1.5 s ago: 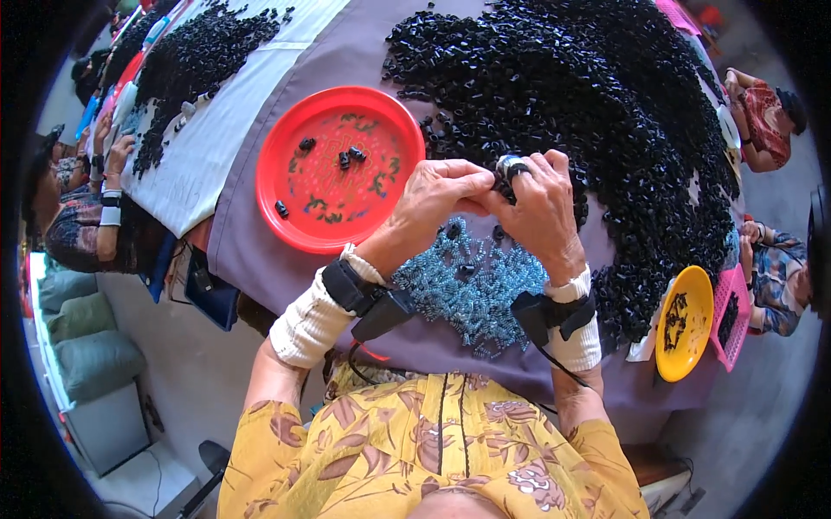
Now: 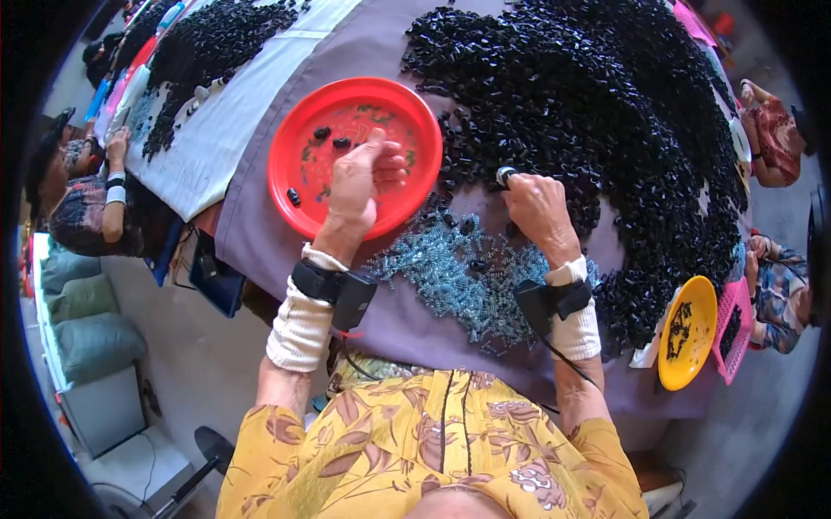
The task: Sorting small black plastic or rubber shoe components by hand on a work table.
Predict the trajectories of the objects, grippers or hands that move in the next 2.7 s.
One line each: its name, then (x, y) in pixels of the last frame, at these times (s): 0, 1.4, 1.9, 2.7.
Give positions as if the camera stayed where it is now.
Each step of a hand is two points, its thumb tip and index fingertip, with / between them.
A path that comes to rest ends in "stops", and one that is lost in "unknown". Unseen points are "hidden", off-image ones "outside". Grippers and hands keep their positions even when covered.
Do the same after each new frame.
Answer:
left hand: (372, 131)/(393, 149) (453, 156)/(460, 146) (451, 161)/(459, 154) (462, 171)/(468, 161)
right hand: (509, 187)/(514, 192) (491, 249)/(505, 247) (505, 191)/(511, 194) (505, 203)/(517, 201)

